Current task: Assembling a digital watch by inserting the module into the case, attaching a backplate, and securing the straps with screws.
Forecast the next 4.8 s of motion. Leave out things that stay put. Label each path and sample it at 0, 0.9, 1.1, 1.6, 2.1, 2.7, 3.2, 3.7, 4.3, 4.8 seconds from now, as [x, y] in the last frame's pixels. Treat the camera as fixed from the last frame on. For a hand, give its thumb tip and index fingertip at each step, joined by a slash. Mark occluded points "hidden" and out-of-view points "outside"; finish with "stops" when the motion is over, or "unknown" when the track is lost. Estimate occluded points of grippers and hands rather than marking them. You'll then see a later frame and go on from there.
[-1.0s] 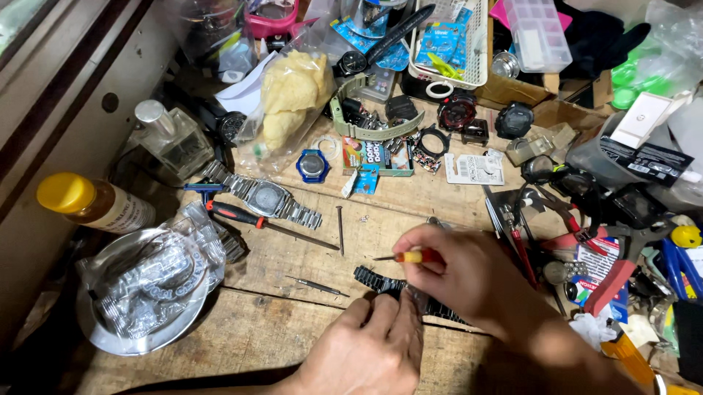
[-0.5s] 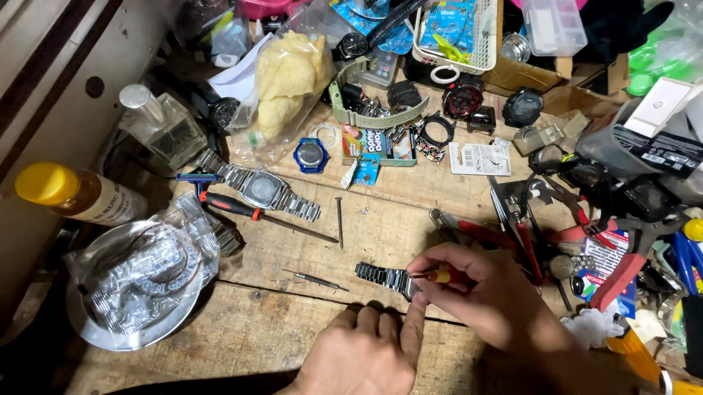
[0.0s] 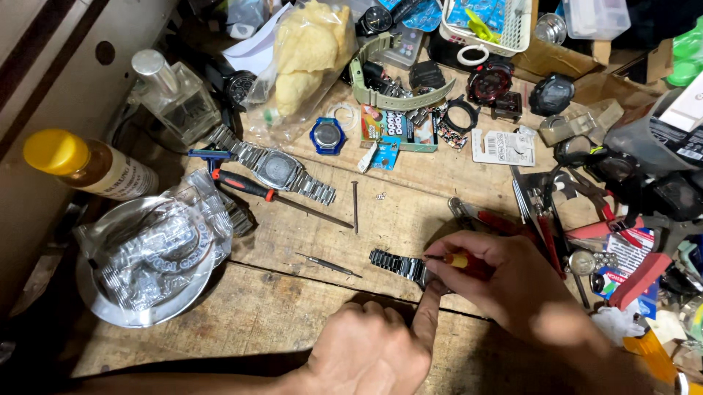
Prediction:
small red and yellow screwdriver: [462, 261] [487, 239] [507, 263] [481, 265] [476, 267] [447, 264] [463, 265] [425, 247] [412, 251] [409, 251]
left hand: [408, 338]/[432, 276] [410, 321]/[440, 266] [423, 317]/[439, 277] stops
right hand: [430, 267]/[430, 269] [503, 261]/[499, 241] [511, 260]/[503, 251] [487, 267]/[485, 251] [470, 264]/[478, 255] [437, 276]/[450, 249] [470, 274]/[440, 250] [416, 249]/[413, 241] [408, 264]/[411, 245] [413, 263]/[409, 243]

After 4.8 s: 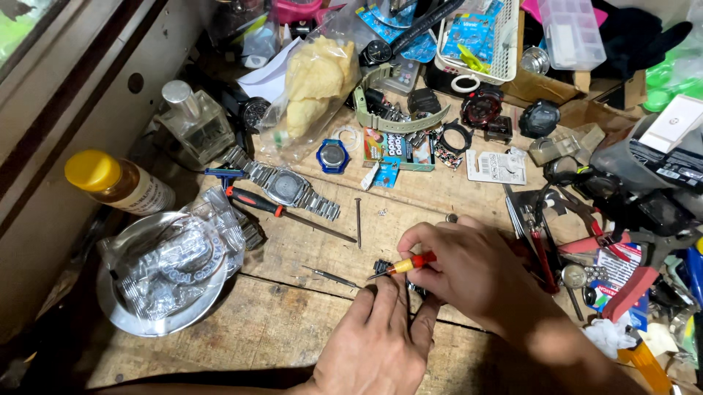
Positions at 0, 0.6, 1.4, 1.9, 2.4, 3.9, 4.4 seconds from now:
small red and yellow screwdriver: [411, 263] [460, 277] [448, 263] [479, 249] [485, 279] [449, 284] [467, 284]
black metal-band digital watch: [422, 287] [434, 271] [432, 269] [442, 273] stops
left hand: [421, 329]/[428, 292] [428, 344]/[436, 284] [428, 343]/[434, 284] [429, 344]/[441, 278] [428, 347]/[443, 280] [427, 342]/[437, 283] [430, 339]/[449, 280]
right hand: [415, 275]/[411, 255] [441, 287]/[430, 279] [431, 278]/[435, 270] [489, 266]/[486, 251] [488, 287]/[479, 280] [440, 285]/[462, 286] [452, 287]/[479, 291]

